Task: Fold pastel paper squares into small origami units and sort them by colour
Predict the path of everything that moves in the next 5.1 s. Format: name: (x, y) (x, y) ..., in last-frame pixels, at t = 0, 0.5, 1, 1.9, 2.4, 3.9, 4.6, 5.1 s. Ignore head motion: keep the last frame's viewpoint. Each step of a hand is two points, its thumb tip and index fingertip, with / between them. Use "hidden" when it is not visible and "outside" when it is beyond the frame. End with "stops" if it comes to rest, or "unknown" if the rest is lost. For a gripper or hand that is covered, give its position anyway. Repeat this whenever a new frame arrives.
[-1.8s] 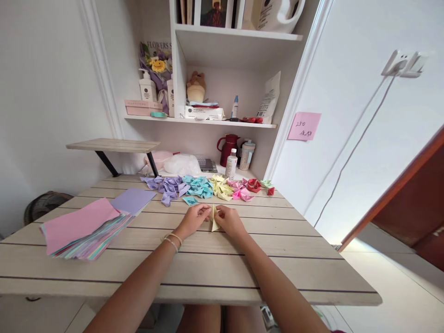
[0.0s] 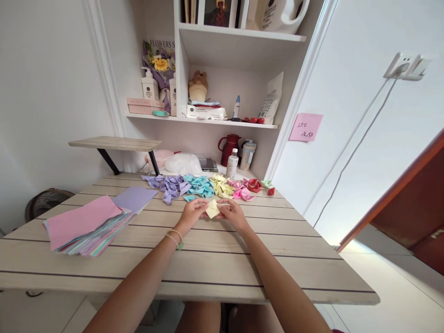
left hand: (209, 206)/(209, 205) (213, 212)/(210, 207) (212, 209)/(212, 206) (211, 211)/(209, 205) (211, 209)/(211, 207) (206, 203)/(206, 203) (208, 206)/(205, 198) (208, 204)/(204, 194)
right hand: (218, 206)/(216, 205) (217, 209)/(214, 208) (215, 215)/(212, 206) (216, 211)/(212, 203) (215, 211)/(213, 207) (216, 213)/(214, 214) (215, 209)/(215, 205) (213, 211)/(211, 212)

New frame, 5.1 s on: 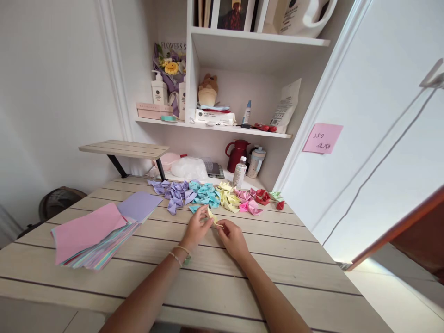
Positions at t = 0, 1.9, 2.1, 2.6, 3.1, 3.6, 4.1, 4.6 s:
pink paper square: (89, 230) (222, 219) (221, 220) (220, 218) (221, 216) (224, 218) (222, 216) (219, 220)
left hand: (213, 219)/(210, 207) (214, 216)/(212, 205) (215, 215)/(206, 201) (215, 214)/(213, 209) (207, 208)/(211, 211) (215, 214)/(214, 214) (213, 211)/(206, 204) (220, 217)/(220, 221)
right hand: (219, 227)/(216, 226) (241, 223)/(238, 203) (233, 215)/(240, 200) (234, 217)/(242, 206) (237, 219)/(232, 218) (234, 223)/(229, 218) (231, 230)/(226, 222) (229, 236)/(223, 227)

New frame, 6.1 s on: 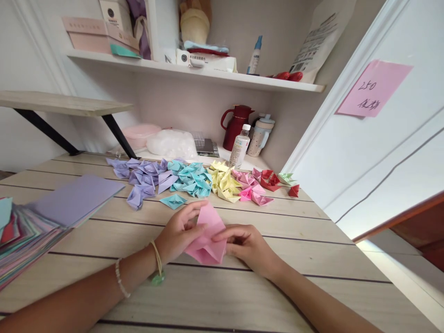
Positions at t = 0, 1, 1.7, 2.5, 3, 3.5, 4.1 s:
pink paper square: (207, 236) (220, 236) (219, 232) (229, 234) (228, 250) (220, 228) (227, 229)
left hand: (211, 225)/(208, 202) (218, 241)/(213, 207) (215, 231)/(214, 225) (212, 228)/(209, 223) (215, 236)/(214, 232) (210, 222)/(203, 219) (212, 234)/(210, 225)
right hand: (221, 249)/(215, 239) (223, 231)/(222, 218) (227, 227)/(223, 233) (225, 237)/(222, 223) (225, 238)/(224, 232) (225, 231)/(219, 229) (225, 235)/(217, 231)

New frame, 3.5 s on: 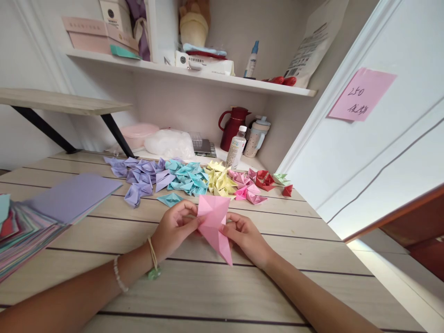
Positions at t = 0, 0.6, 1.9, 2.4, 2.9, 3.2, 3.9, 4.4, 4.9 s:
pink paper square: (214, 225) (222, 226) (216, 237) (209, 220) (211, 226) (209, 224) (218, 228) (218, 224) (211, 227)
left hand: (205, 219)/(199, 216) (207, 230)/(205, 222) (207, 222)/(205, 220) (204, 218)/(204, 213) (208, 222)/(209, 219) (204, 218)/(201, 213) (210, 228)/(208, 229) (210, 227)/(208, 224) (206, 220)/(205, 220)
right hand: (220, 227)/(214, 226) (219, 231)/(212, 228) (226, 225)/(218, 220) (221, 228)/(215, 212) (227, 216)/(223, 220) (225, 220)/(225, 215) (231, 216)/(233, 216) (229, 217)/(222, 213) (217, 229)/(211, 224)

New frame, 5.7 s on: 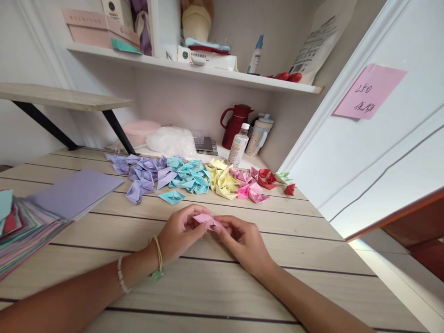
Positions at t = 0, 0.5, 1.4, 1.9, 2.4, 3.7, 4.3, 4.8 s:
pink paper square: (207, 221) (211, 226) (222, 245) (222, 228) (219, 234) (214, 221) (212, 227) (212, 234)
left hand: (211, 224)/(211, 215) (212, 234)/(215, 219) (215, 225)/(214, 222) (215, 228)/(212, 234) (213, 221)/(208, 221) (209, 216)/(210, 214) (211, 224)/(210, 216) (210, 222)/(209, 222)
right hand: (218, 229)/(213, 222) (221, 233)/(215, 220) (222, 236)/(211, 233) (223, 229)/(226, 243) (225, 233)/(213, 225) (222, 226)/(222, 208) (216, 236)/(217, 219) (215, 238)/(216, 217)

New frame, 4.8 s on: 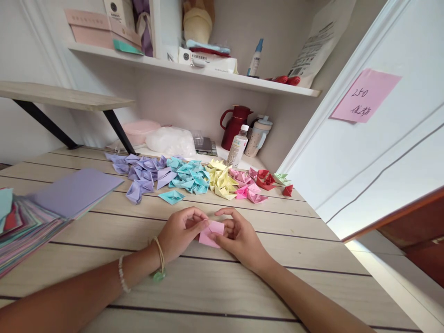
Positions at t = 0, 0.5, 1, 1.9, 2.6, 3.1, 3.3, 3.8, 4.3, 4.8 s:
pink paper square: (212, 233) (211, 232) (213, 232) (211, 224) (211, 220) (212, 224) (211, 224) (212, 223) (210, 225) (208, 227)
left hand: (209, 221)/(208, 222) (210, 219)/(208, 219) (209, 220)/(208, 221) (203, 212)/(197, 209) (207, 220)/(207, 216) (209, 223)/(208, 218) (212, 229)/(211, 217) (211, 226)/(211, 219) (211, 223)/(211, 225) (210, 230)/(212, 222)
right hand: (214, 237)/(215, 217) (222, 232)/(213, 222) (220, 229)/(217, 221) (219, 231)/(217, 219) (221, 228)/(218, 218) (217, 231)/(215, 220) (213, 234)/(211, 219) (215, 228)/(210, 219) (216, 227)/(210, 225) (217, 230)/(211, 225)

